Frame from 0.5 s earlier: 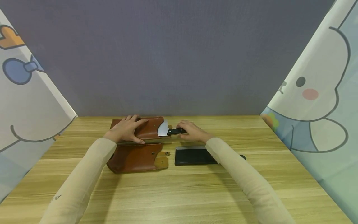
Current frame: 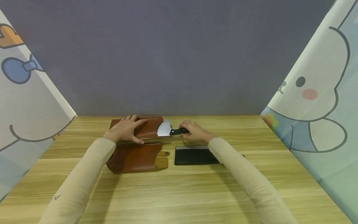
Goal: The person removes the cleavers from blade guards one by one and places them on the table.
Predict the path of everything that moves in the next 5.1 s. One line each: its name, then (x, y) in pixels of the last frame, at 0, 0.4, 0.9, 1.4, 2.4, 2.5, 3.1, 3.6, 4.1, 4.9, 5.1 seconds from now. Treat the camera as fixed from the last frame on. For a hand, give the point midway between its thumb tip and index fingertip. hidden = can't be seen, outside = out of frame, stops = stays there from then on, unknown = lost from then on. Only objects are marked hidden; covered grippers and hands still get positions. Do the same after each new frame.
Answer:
silver cleaver with black handle: (164, 129) (165, 130) (166, 129) (168, 128) (173, 127) (173, 127) (175, 127) (177, 127) (179, 127) (184, 127) (185, 127)
right hand: (179, 134) (180, 134) (182, 134) (184, 133) (189, 132) (189, 132) (192, 131) (194, 132) (196, 132) (201, 132) (203, 132)

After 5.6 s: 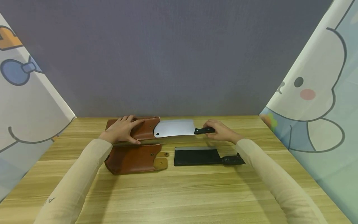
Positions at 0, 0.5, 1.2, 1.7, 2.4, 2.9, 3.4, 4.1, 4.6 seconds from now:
silver cleaver with black handle: (187, 128) (191, 128) (197, 128) (201, 130) stops
right hand: (205, 133) (209, 133) (215, 134) (220, 136) stops

